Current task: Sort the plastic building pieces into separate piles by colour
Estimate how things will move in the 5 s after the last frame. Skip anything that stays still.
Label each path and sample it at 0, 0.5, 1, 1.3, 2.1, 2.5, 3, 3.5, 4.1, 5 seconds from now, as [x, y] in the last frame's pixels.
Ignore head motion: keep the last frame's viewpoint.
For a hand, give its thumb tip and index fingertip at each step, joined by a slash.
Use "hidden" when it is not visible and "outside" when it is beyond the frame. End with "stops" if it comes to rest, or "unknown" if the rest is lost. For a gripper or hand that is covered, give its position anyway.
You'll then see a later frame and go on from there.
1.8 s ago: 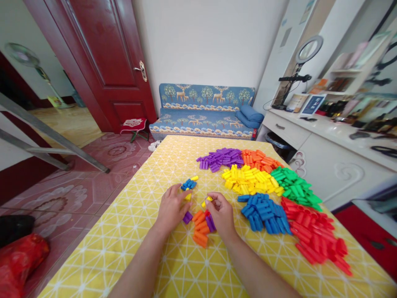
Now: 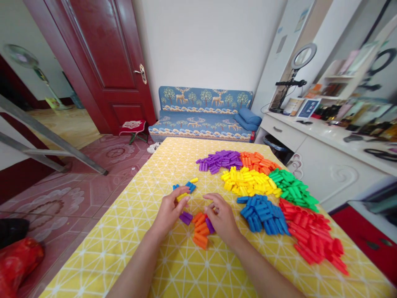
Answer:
yellow building piece: [182, 196] [198, 211] [224, 194] hidden hidden hidden hidden hidden hidden hidden
yellow building piece: [194, 180] [194, 180] [194, 180] [194, 180] [196, 183] [198, 193] [197, 209] hidden hidden hidden
yellow building piece: hidden hidden hidden hidden [165, 196] [173, 196] [193, 204] [217, 191] [216, 189] [216, 185]
orange building piece: hidden [173, 216] [173, 216] [173, 216] [173, 216] [173, 216] [173, 216] [173, 216] [175, 212] [188, 196]
left hand: [189, 198]/[190, 190] [199, 206]/[203, 195] [191, 196]/[195, 195] [191, 197]/[194, 198] [156, 185]/[168, 179] [164, 185]/[177, 178] [186, 200]/[197, 187] [177, 190]/[178, 188] [177, 222]/[179, 205] [188, 202]/[187, 191]
right hand: [208, 208]/[203, 197] [198, 215]/[195, 210] [227, 195]/[224, 189] [218, 201]/[215, 202] [200, 185]/[194, 182] [198, 196]/[196, 187] [190, 209]/[186, 199] [215, 192]/[213, 188] [212, 208]/[211, 208] [206, 199]/[205, 189]

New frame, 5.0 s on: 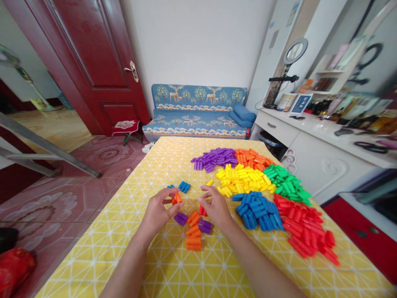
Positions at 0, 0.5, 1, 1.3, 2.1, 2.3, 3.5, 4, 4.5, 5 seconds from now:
orange building piece: [177, 199] [189, 203] [202, 196] [201, 198] [201, 198] [201, 198] [200, 198] [200, 198] [204, 194] [257, 185]
orange building piece: [194, 219] [194, 219] [194, 218] [194, 216] [194, 215] [194, 215] [195, 215] [194, 214] [186, 200] [184, 198]
left hand: [181, 203]/[181, 192] [194, 209]/[194, 193] [195, 224]/[199, 216] [196, 221]/[198, 214] [198, 221]/[192, 220] [198, 220]/[193, 220] [199, 219]/[193, 220] [198, 219]/[193, 220] [187, 203]/[187, 201] [186, 200]/[185, 198]
right hand: [201, 198]/[200, 188] [194, 205]/[189, 200] [206, 195]/[204, 189] [204, 198]/[201, 193] [203, 198]/[201, 193] [203, 198]/[201, 193] [203, 198]/[201, 193] [203, 197]/[201, 192] [207, 194]/[206, 187] [260, 184]/[259, 178]

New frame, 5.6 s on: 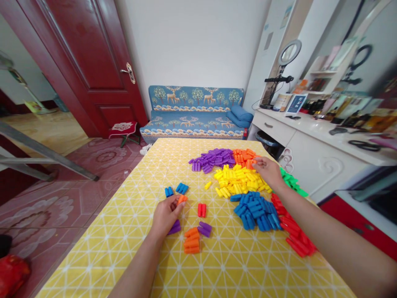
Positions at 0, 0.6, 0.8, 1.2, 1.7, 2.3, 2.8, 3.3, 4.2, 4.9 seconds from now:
orange building piece: [251, 164] [251, 151] hidden hidden hidden hidden hidden hidden hidden hidden
orange building piece: [182, 199] [182, 198] [182, 197] [185, 198] [186, 203] [250, 151] [251, 151] hidden hidden hidden
red building piece: [202, 210] [202, 210] [202, 210] [202, 210] [202, 210] [202, 210] [202, 210] [202, 210] [202, 210] [186, 230]
right hand: [253, 164]/[254, 160] [253, 152]/[254, 148] [254, 151]/[255, 147] [207, 175]/[203, 173] [188, 205]/[183, 204] [250, 153]/[251, 152] [250, 152]/[253, 150] [216, 169]/[211, 169] [203, 197]/[204, 197] [177, 237]/[180, 222]

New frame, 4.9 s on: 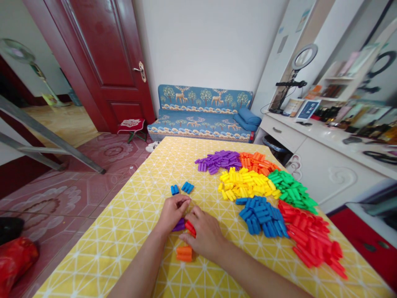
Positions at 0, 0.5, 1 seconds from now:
blue building piece: [175, 190] [175, 190] [181, 198]
left hand: [189, 201]/[191, 202] [185, 197]/[188, 197] [183, 200]/[189, 193]
right hand: [182, 235]/[185, 220] [187, 226]/[186, 222] [187, 225]/[185, 221]

